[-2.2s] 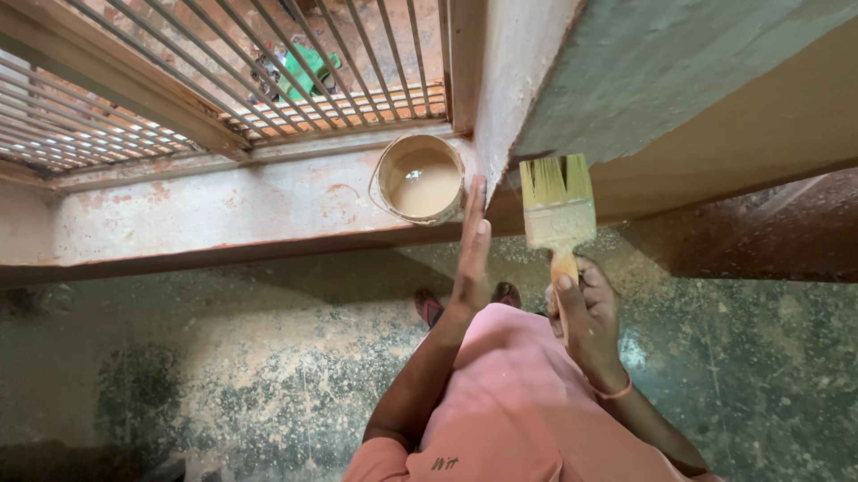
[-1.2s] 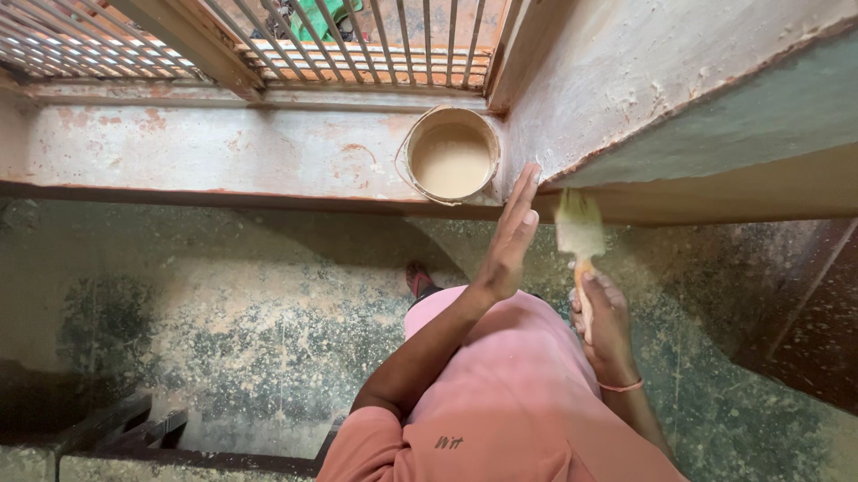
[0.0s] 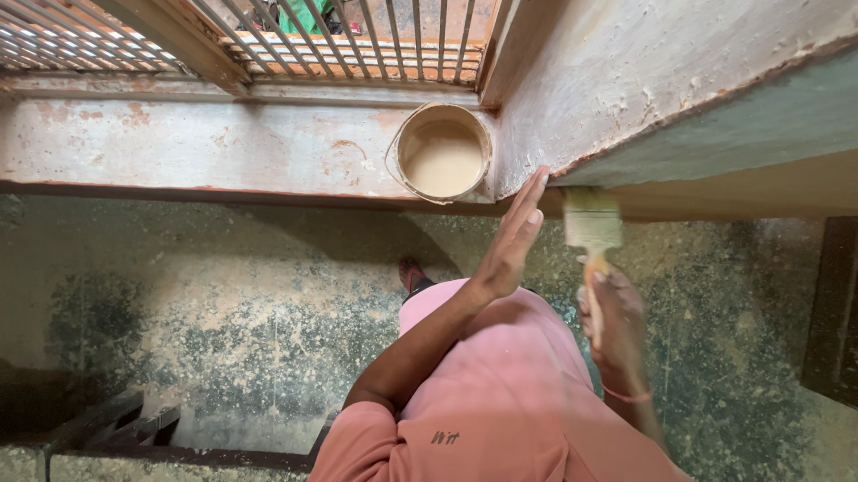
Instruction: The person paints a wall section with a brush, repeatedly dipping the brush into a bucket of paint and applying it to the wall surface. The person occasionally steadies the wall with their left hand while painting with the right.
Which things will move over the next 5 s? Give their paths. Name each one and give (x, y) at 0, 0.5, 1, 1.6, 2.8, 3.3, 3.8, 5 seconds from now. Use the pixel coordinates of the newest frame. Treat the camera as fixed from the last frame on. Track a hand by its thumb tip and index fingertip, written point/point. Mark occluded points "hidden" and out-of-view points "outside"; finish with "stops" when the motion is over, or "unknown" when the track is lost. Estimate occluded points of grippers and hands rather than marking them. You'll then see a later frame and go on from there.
wide paintbrush with wooden handle: (593, 234) (583, 243) (666, 248) (613, 234) (693, 235) (645, 233) (639, 232) (634, 228)
left hand: (535, 213)/(542, 171) (539, 217)/(547, 174) (537, 221)/(537, 175) (555, 265)/(551, 216) (546, 271)/(549, 224) (545, 270)/(550, 225) (561, 266)/(561, 220) (557, 275)/(556, 230)
right hand: (596, 275)/(586, 264) (587, 279)/(576, 275) (657, 300)/(644, 278) (615, 265)/(600, 264) (674, 279)/(662, 264) (633, 270)/(634, 260) (622, 272)/(640, 249) (630, 264)/(614, 276)

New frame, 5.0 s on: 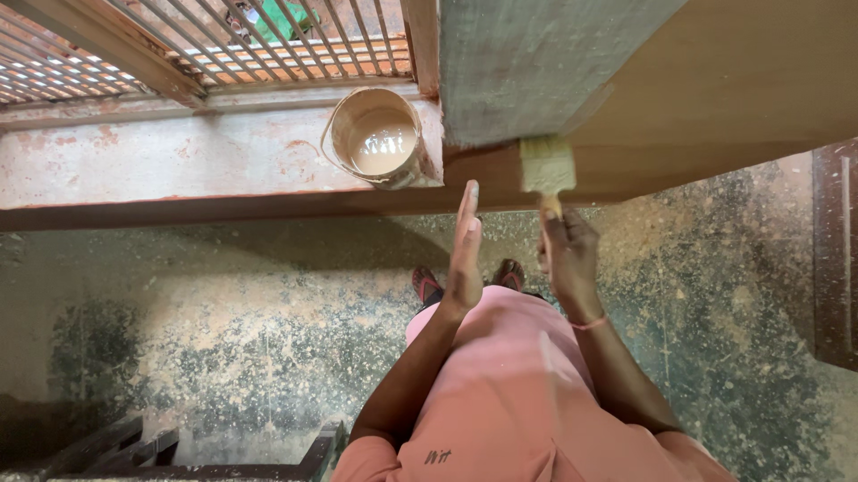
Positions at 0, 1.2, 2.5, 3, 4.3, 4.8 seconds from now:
wide paintbrush with wooden handle: (548, 178) (514, 222) (375, 137) (399, 178) (418, 201) (410, 184)
left hand: (471, 224)/(472, 187) (399, 219)/(397, 184) (323, 243)/(326, 210) (334, 235)/(340, 201) (359, 240)/(360, 207) (403, 239)/(407, 225)
right hand: (548, 212)/(539, 228) (520, 241)/(514, 250) (395, 144)/(395, 141) (426, 215)/(417, 199) (442, 226)/(446, 229) (437, 219)/(420, 197)

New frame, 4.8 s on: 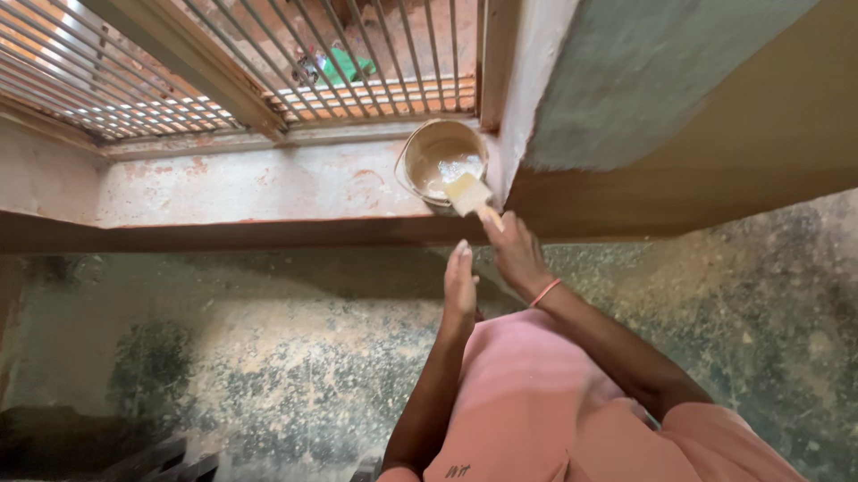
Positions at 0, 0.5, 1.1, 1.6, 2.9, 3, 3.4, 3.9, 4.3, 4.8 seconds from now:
wide paintbrush with wooden handle: (473, 199) (514, 217) (641, 226) outside (772, 90) (731, 121) (672, 188) (730, 125) (630, 206) (691, 158)
left hand: (464, 253)/(464, 241) (522, 244)/(534, 242) (667, 281)/(664, 261) (621, 228)/(586, 165) (598, 235)/(568, 174) (596, 236)/(572, 176) (599, 240)/(564, 176) (597, 247)/(563, 184) (591, 240)/(560, 181) (579, 225)/(558, 182)
right hand: (499, 234)/(483, 212) (552, 272)/(547, 251) (618, 278)/(620, 272) (804, 167)/outside (737, 164)/(788, 145) (699, 179)/(740, 158) (661, 231)/(688, 206) (705, 182)/(735, 166) (619, 244)/(637, 224) (669, 210)/(697, 194)

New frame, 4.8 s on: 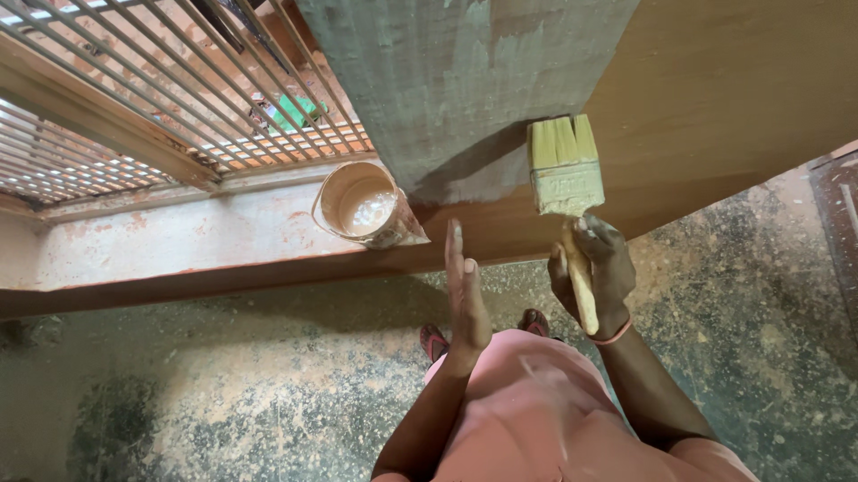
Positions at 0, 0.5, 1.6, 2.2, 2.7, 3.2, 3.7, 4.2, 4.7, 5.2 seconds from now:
wide paintbrush with wooden handle: (568, 191) (528, 241) (537, 194) (492, 226) (480, 234) (472, 231) (457, 231) (444, 229) (441, 230) (450, 217)
left hand: (470, 262)/(456, 222) (466, 264)/(454, 226) (452, 264)/(443, 227) (438, 269)/(431, 236) (434, 260)/(426, 230) (425, 262)/(420, 233) (417, 263)/(413, 237) (404, 266)/(401, 239) (401, 263)/(399, 238) (403, 259)/(402, 233)
right hand: (559, 241)/(576, 225) (525, 273)/(533, 256) (532, 243)/(543, 224) (488, 254)/(493, 238) (480, 259)/(483, 242) (471, 263)/(476, 244) (456, 264)/(458, 244) (444, 263)/(445, 246) (441, 268)/(444, 248) (449, 265)/(452, 244)

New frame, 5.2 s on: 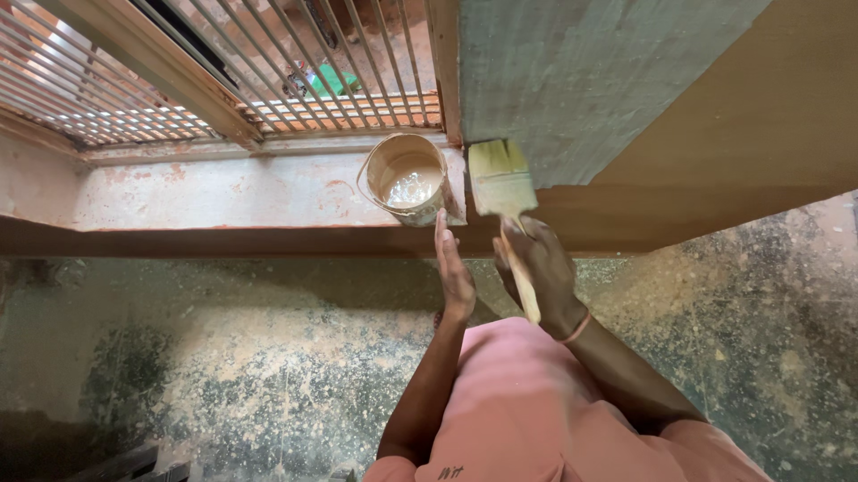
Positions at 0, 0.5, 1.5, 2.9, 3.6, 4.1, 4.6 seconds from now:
wide paintbrush with wooden handle: (505, 197) (530, 209) (524, 196) (603, 200) (691, 174) (625, 217) (697, 157)
left hand: (442, 238)/(441, 212) (457, 235)/(456, 210) (455, 234)/(453, 209) (534, 233)/(528, 182) (540, 234)/(535, 187) (545, 237)/(548, 182) (541, 238)/(540, 181)
right hand: (498, 246)/(505, 224) (519, 233)/(527, 214) (520, 245)/(528, 225) (593, 229)/(602, 211) (660, 228)/(687, 217) (616, 253)/(628, 237) (681, 213)/(705, 197)

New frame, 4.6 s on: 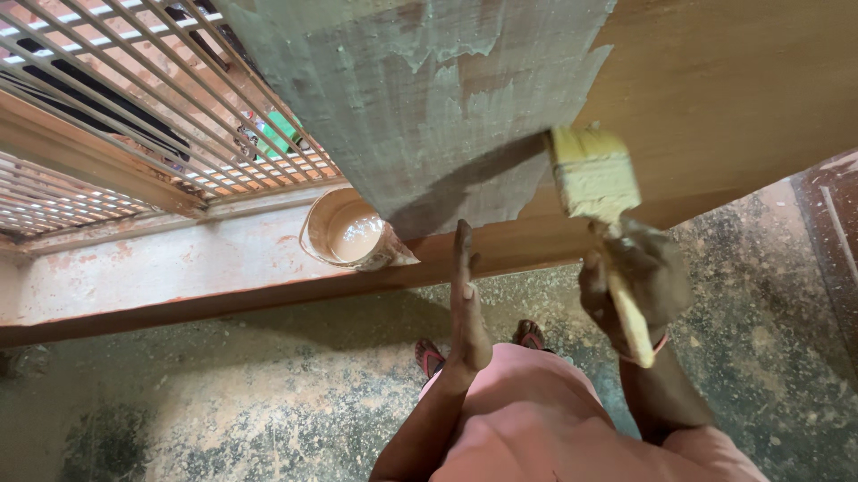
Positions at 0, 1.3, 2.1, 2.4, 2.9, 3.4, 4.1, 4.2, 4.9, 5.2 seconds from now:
wide paintbrush with wooden handle: (599, 191) (778, 158) (596, 210) (670, 182) (562, 219) (561, 233) (548, 249) (549, 259) (541, 241) (542, 258)
right hand: (596, 247)/(614, 229) (707, 210)/(741, 192) (609, 247)/(630, 243) (651, 250)/(685, 228) (560, 258)/(574, 244) (566, 249)/(580, 245) (551, 280)/(563, 272) (550, 288)/(561, 280) (537, 266)/(543, 255) (538, 283)/(545, 270)

